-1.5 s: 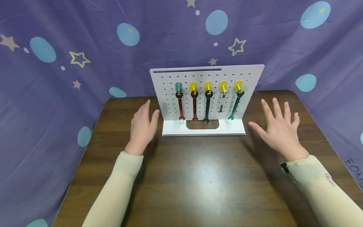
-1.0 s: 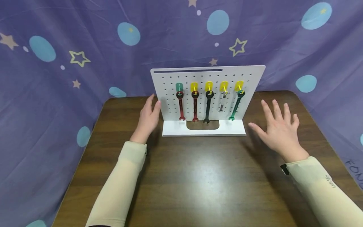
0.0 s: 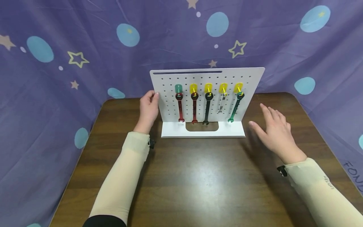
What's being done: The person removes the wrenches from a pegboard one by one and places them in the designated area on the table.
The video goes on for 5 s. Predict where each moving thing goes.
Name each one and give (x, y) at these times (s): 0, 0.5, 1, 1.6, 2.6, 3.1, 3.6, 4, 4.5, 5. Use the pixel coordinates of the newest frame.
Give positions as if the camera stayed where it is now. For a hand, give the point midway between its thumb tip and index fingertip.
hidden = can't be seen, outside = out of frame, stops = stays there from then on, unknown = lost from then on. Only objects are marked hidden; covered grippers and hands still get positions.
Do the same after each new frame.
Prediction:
green wrench: (236, 107) (236, 107) (236, 107) (236, 107) (236, 109) (237, 114) (239, 116) (240, 118) stops
right hand: (252, 113) (247, 115) (239, 111) (234, 106) (232, 108) (232, 110) (233, 111) (234, 111) stops

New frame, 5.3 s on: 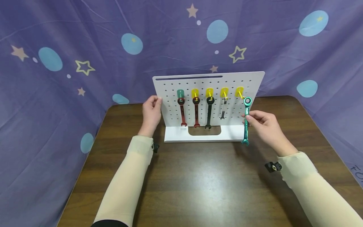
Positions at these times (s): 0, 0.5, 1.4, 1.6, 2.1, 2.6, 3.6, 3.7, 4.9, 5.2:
green wrench: (247, 121) (253, 125) (259, 133) (259, 135) (260, 137) (261, 138) (261, 140) (261, 140) (261, 144) (261, 144)
right hand: (241, 117) (247, 120) (252, 128) (253, 129) (253, 131) (255, 132) (255, 134) (255, 134) (255, 139) (256, 139)

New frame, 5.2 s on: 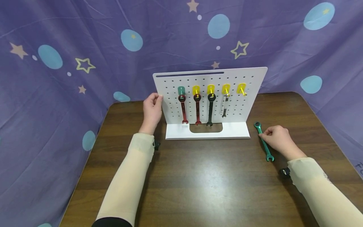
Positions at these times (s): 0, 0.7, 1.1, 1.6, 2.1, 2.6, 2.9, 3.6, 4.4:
right hand: (258, 137) (258, 136) (257, 131) (249, 126) (240, 120) (233, 115) (229, 112) (221, 106) (221, 109)

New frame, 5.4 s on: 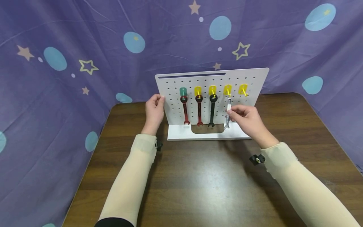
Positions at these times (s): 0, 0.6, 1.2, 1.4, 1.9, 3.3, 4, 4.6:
small silver wrench: (229, 113) (229, 113) (229, 113) (229, 113) (230, 113) (244, 121) (254, 123) (261, 126)
right hand: (224, 112) (224, 112) (224, 111) (224, 111) (225, 111) (238, 119) (250, 121) (256, 124)

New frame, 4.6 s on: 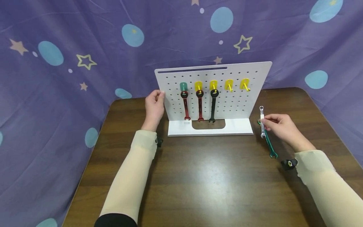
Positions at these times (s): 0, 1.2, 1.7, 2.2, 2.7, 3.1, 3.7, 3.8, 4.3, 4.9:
small silver wrench: (263, 122) (271, 129) (272, 131) (273, 133) stops
right hand: (258, 120) (265, 128) (266, 130) (268, 131) (268, 132) (269, 133) (265, 125) (263, 124) (253, 122) (238, 119)

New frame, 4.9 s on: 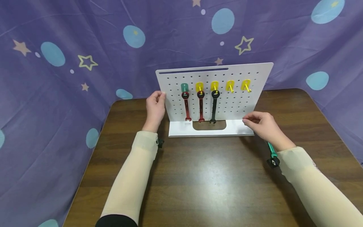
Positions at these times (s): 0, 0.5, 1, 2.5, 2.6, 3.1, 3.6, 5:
black wrench: (214, 107) (214, 107) (214, 107) (214, 110) (215, 111) (216, 113) stops
right hand: (239, 120) (226, 115) (217, 111) (210, 109) stops

